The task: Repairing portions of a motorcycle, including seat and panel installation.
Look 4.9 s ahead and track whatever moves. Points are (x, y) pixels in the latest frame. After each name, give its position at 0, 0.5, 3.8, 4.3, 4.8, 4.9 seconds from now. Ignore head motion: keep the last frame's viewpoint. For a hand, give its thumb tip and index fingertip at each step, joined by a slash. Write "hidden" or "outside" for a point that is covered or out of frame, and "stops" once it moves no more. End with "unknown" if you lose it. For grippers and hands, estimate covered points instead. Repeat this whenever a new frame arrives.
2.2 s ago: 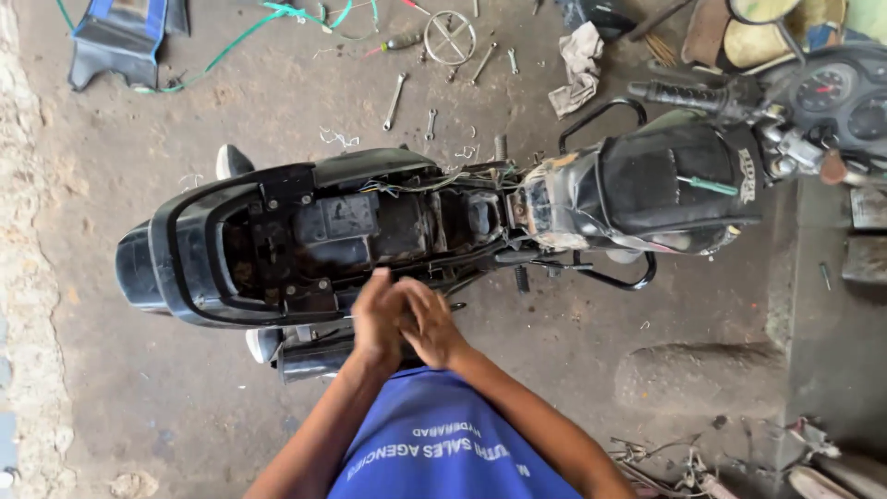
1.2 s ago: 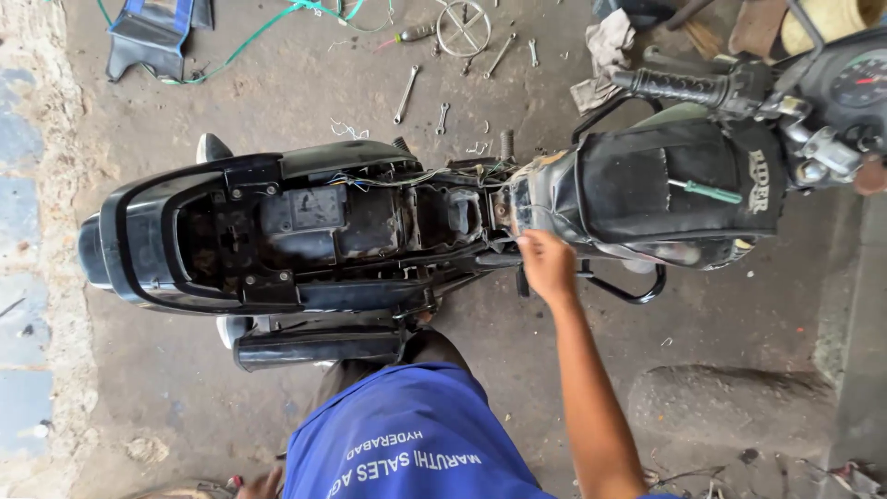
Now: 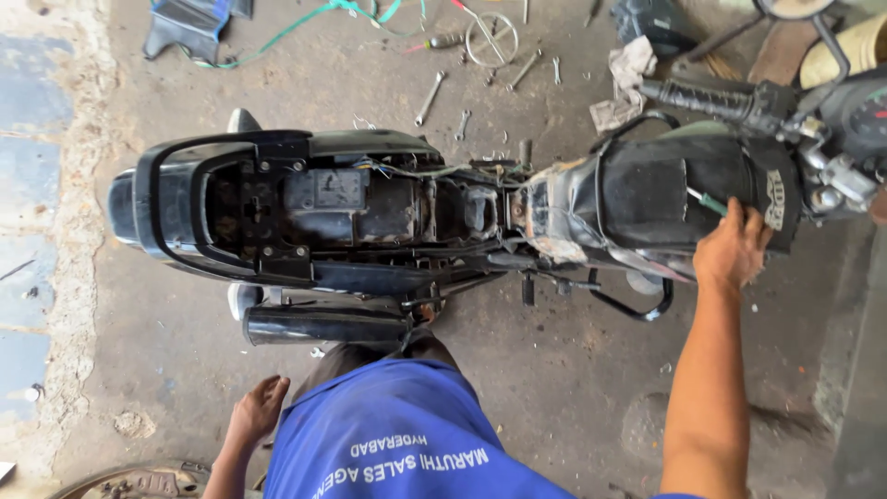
green-handled screwdriver: (710, 202) (710, 202) (462, 218) hidden hidden hidden
left hand: (283, 382)/(276, 380) (271, 426)/(268, 414) unknown
right hand: (721, 223)/(728, 205) (722, 230)/(747, 208) (468, 235)/(474, 238) stops

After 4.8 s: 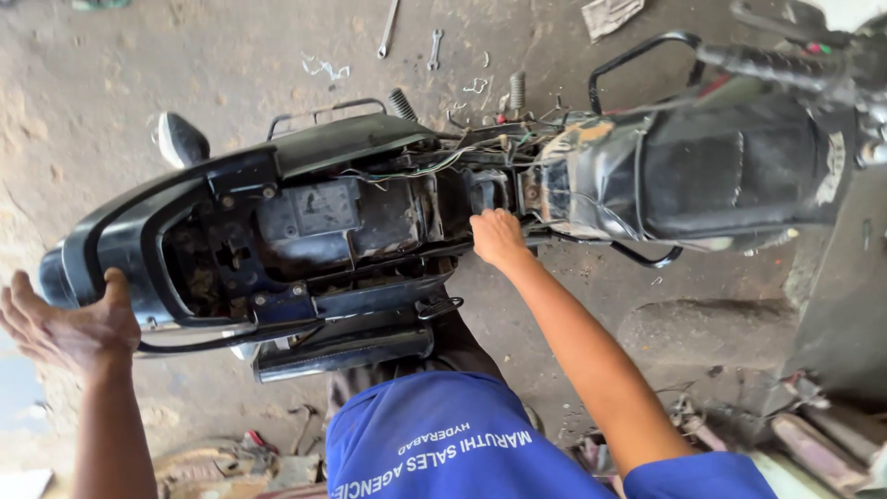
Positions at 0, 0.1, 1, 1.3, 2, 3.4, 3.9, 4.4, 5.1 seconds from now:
green-handled screwdriver: hidden hidden (484, 321) (487, 377) (573, 381) hidden hidden hidden hidden
left hand: (116, 284)/(17, 277) (114, 286)/(17, 279) (117, 276)/(21, 267) (110, 265)/(16, 257) (449, 406)/(432, 383) unknown
right hand: (481, 232)/(482, 230) (479, 230)/(483, 230) (489, 336)/(494, 329) (491, 387)/(496, 386) (576, 397)/(576, 395) (69, 343)/(71, 302) (10, 260)/(55, 204) (57, 65)/(127, 67) outside

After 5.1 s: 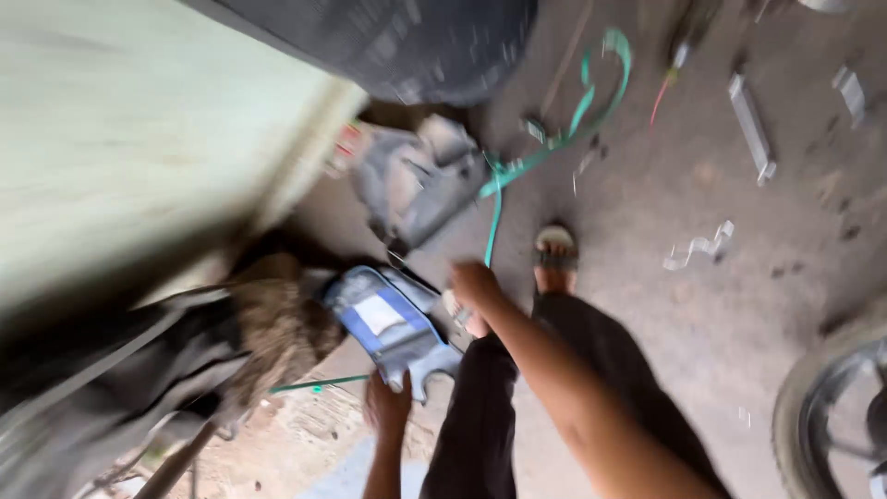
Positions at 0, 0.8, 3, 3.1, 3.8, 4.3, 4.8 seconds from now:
black side panel with red stripe: (416, 180) (422, 194) hidden outside outside outside outside
left hand: (406, 369)/(377, 368) (414, 269)/(412, 265) unknown
right hand: (453, 282)/(452, 271) (536, 251)/(539, 240) outside outside outside outside outside

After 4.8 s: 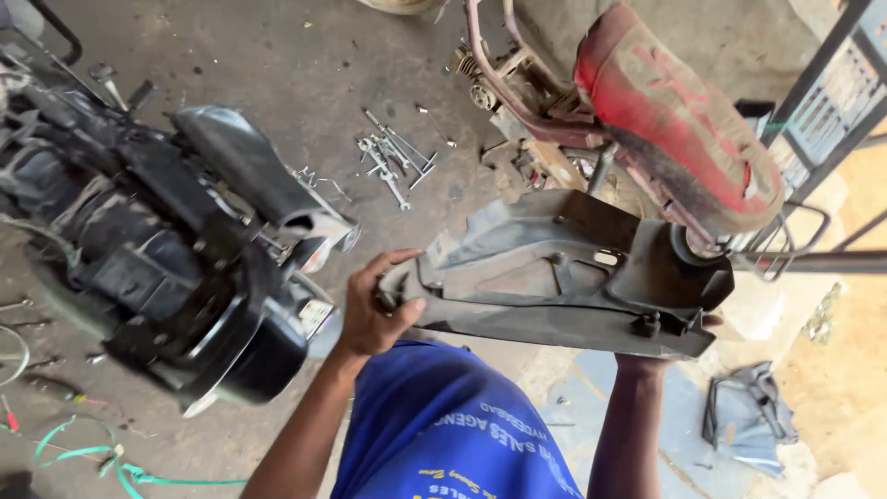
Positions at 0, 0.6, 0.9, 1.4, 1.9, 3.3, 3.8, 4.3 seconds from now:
black side panel with red stripe: (554, 277) (469, 40) outside outside outside (78, 96) (72, 101) (68, 92)
left hand: (415, 300)/(416, 253) (406, 98)/(345, 58) outside/(292, 2) outside outside (126, 136)/(143, 169) (115, 133)/(132, 160) (112, 134)/(133, 166)
right hand: (714, 325)/(681, 275) outside outside outside outside (11, 31)/(29, 64) (5, 28)/(32, 67) unknown

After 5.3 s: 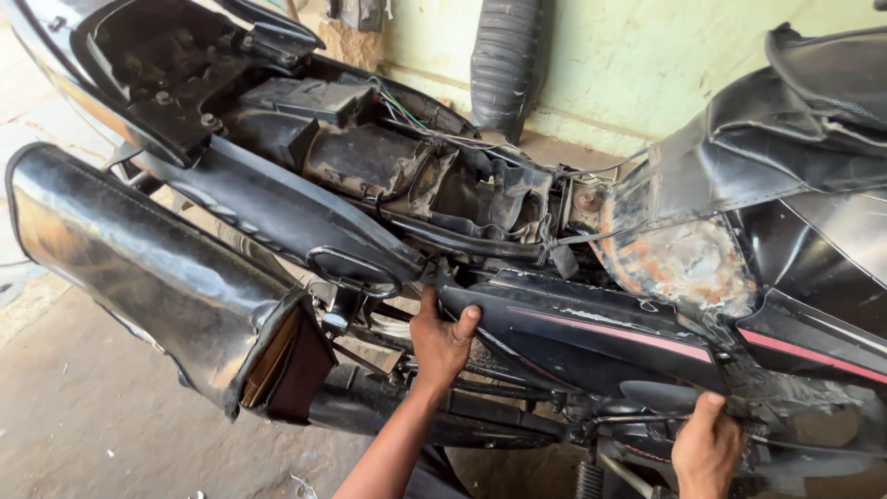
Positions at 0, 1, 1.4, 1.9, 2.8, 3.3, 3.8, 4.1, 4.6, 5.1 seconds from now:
green-handled screwdriver: hidden hidden hidden hidden (578, 264) (578, 254) (523, 367) (534, 316) (542, 274) (540, 260)
black side panel with red stripe: (582, 340) (573, 353) (563, 320) (561, 327) (541, 349) (544, 361) (600, 395) (616, 366) (582, 387) (640, 323)
small silver metal tool: hidden hidden (695, 400) (688, 410) (677, 414) (614, 424) (619, 422) (628, 431) hidden hidden
left hand: (482, 304)/(451, 290) (473, 310)/(442, 282) (456, 303)/(425, 274) (458, 313)/(417, 293) (579, 312)/(573, 290) (579, 307)/(580, 293) (643, 412)/(626, 370) (642, 363)/(645, 312) (614, 334)/(640, 295) (606, 328)/(624, 287)
right hand: (716, 394)/(683, 422) (681, 415)/(629, 422) (682, 385)/(662, 383) (669, 383)/(663, 385) (653, 394)/(659, 398) (645, 405)/(612, 406) (667, 405)/(626, 391) (673, 406)/(634, 408) (597, 449)/(604, 435) unknown

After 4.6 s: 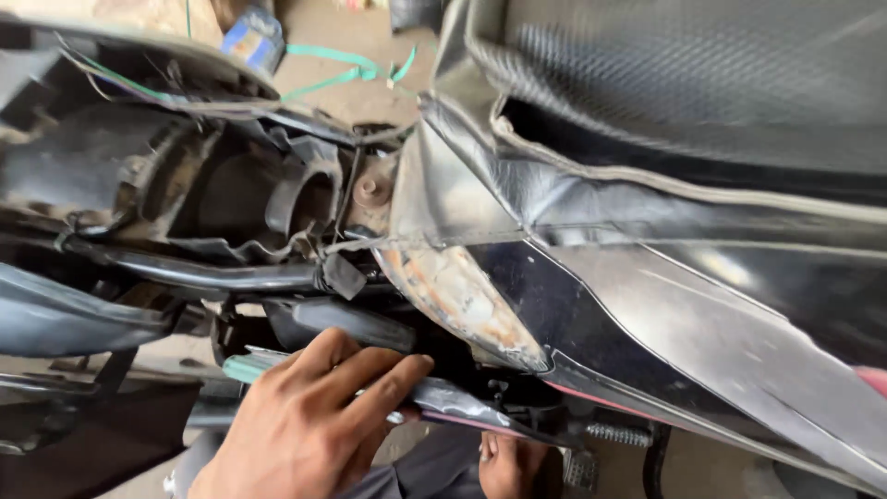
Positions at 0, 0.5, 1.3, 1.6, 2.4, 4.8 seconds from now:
green-handled screwdriver: (251, 367) (257, 340) (244, 362) (223, 382) hidden hidden
black side panel with red stripe: (441, 406) (433, 384) (433, 377) (443, 363) (441, 347) (387, 353)
small silver metal tool: hidden hidden (539, 425) (541, 430) (617, 403) hidden
left hand: (386, 414)/(419, 356) (390, 394)/(409, 338) (410, 390)/(416, 326) (402, 392)/(405, 330) (267, 376)/(226, 307) (255, 364)/(228, 286)

